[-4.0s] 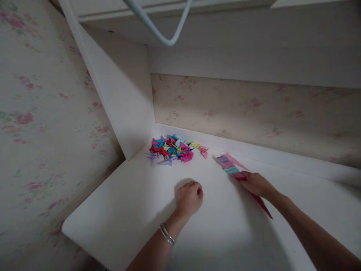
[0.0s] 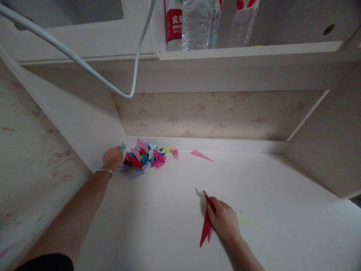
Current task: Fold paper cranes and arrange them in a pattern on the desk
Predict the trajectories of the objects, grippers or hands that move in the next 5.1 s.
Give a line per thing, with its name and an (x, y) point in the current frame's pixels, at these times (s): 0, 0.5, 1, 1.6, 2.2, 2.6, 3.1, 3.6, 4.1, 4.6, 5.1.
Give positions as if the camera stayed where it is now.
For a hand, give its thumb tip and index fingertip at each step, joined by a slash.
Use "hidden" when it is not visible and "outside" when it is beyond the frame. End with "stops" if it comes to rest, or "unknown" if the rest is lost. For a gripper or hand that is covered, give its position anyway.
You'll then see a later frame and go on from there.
red folded paper: (208, 220) (207, 220) (208, 222) (207, 218) (183, 206) (160, 164) (148, 150) (146, 155) (146, 155) (146, 155) (136, 157)
light green folded paper: (245, 220) (245, 220) (245, 220) (245, 220) (245, 220) (221, 213) (202, 214) (202, 215) (202, 215) (204, 216) (207, 214)
light blue folded paper: (141, 147) (163, 141) (164, 149) stops
right hand: (210, 203)/(208, 201) (210, 203)/(208, 201) (209, 203)/(207, 202) (209, 201)/(208, 198) (187, 194)/(186, 189) (191, 215)/(188, 203) (210, 213)/(207, 205) (209, 212)/(208, 207) (208, 211)/(207, 204) (212, 208)/(212, 200) (223, 212)/(219, 199)

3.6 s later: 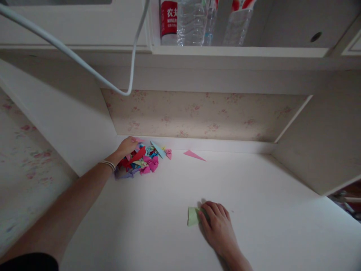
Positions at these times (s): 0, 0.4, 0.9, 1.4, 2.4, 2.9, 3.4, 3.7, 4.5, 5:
red folded paper: (137, 156) (137, 156) (137, 156) (127, 157) (125, 163) stops
light green folded paper: (194, 216) (194, 217) (197, 218) (199, 216) (184, 186) (123, 150) stops
pink folded paper: (193, 155) (193, 155) (193, 155) (193, 155) (193, 155) (193, 155) (190, 154) (189, 156) (144, 157) (146, 159)
right hand: (202, 213)/(200, 208) (201, 212)/(199, 206) (205, 209)/(205, 201) (215, 213)/(212, 200) (188, 201)/(189, 197) (144, 144)/(151, 137) (193, 161)/(196, 160) (191, 162)/(195, 161) (151, 159)/(146, 155) (179, 198)/(182, 208)

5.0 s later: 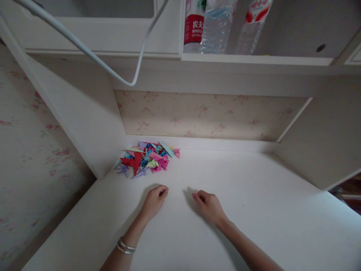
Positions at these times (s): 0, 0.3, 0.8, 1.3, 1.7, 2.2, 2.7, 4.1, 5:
right hand: (194, 193)/(197, 202) (211, 203)/(213, 216) (223, 196)/(223, 208) (221, 197)/(221, 209) (220, 196)/(221, 209) (221, 196)/(221, 209) (221, 196)/(221, 208) (218, 197)/(219, 209) (218, 197)/(219, 209)

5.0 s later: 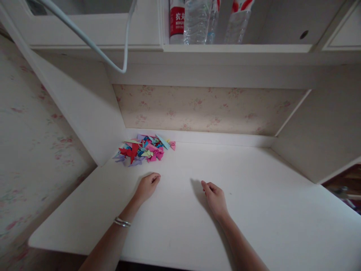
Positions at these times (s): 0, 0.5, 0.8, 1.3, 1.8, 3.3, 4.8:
light green paper crane: (147, 154) (147, 154) (146, 153) (140, 156) (189, 189) stops
left hand: (159, 177)/(161, 178) (147, 159)/(140, 155) (145, 154)/(143, 158) (136, 157)/(137, 161) (185, 180)/(186, 184) (189, 192)/(193, 189) (189, 188)/(189, 193)
right hand: (203, 182)/(204, 193) (205, 181)/(205, 193) (205, 182)/(205, 193) (204, 182)/(205, 194) (199, 185)/(196, 184) (194, 189)/(189, 187) (193, 190)/(189, 192)

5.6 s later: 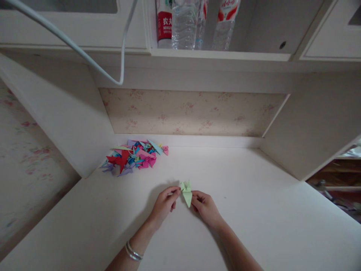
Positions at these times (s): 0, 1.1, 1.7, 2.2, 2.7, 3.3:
light green paper crane: (187, 193) (199, 152) (193, 148) stops
left hand: (181, 192)/(182, 189) (197, 149)/(198, 150) (192, 148)/(193, 148) (192, 148)/(193, 148) (187, 152)/(188, 150) (162, 182)/(164, 182)

